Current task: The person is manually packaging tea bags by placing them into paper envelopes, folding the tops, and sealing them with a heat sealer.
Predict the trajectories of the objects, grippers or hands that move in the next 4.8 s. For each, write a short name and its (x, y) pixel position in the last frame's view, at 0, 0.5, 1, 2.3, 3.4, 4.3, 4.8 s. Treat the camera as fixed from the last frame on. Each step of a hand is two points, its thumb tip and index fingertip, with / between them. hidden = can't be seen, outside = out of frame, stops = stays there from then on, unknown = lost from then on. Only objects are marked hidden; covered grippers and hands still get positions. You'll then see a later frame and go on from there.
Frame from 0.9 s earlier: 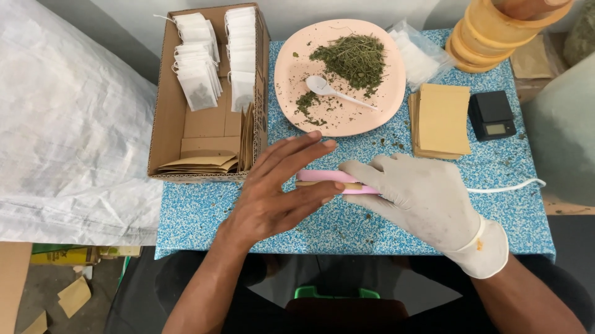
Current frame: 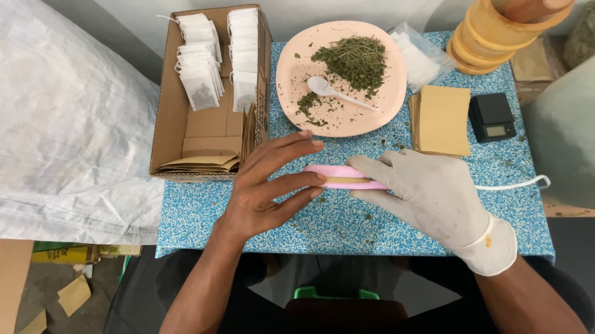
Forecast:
pink heat sealer: (351, 177) (347, 190) (348, 190) (347, 189) (352, 184) (345, 192) (349, 191)
brown paper envelope: (338, 182) (334, 203) stops
left hand: (322, 191)/(324, 178) (333, 202)/(349, 188) (329, 200)/(331, 182) (342, 206)/(359, 189) (318, 191)/(322, 178) (338, 206)/(354, 186) (328, 201)/(339, 181)
right hand: (350, 188)/(358, 167) (342, 209)/(356, 188) (354, 203)/(354, 176) (348, 205)/(359, 189) (361, 199)/(359, 175) (344, 207)/(355, 191) (350, 204)/(350, 178)

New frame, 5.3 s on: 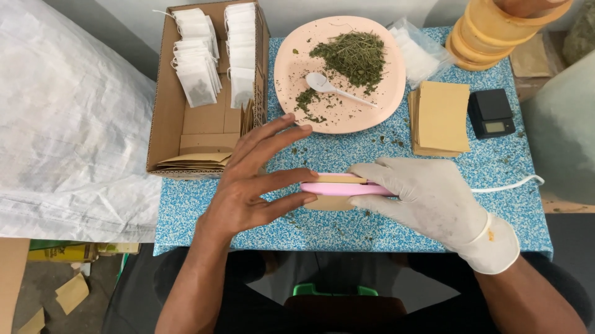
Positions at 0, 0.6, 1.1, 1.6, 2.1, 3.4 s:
pink heat sealer: (348, 186) (345, 190) (347, 191) (344, 189) (348, 183) (359, 166)
left hand: (316, 196)/(318, 177) (325, 209)/(329, 173) (328, 204)/(342, 181) (337, 208)/(352, 188) (318, 195)/(327, 184) (324, 188)/(319, 206)
right hand: (354, 202)/(354, 174) (349, 205)/(352, 183) (344, 208)/(356, 191) (344, 206)/(352, 185) (352, 198)/(355, 177) (368, 182)/(358, 157)

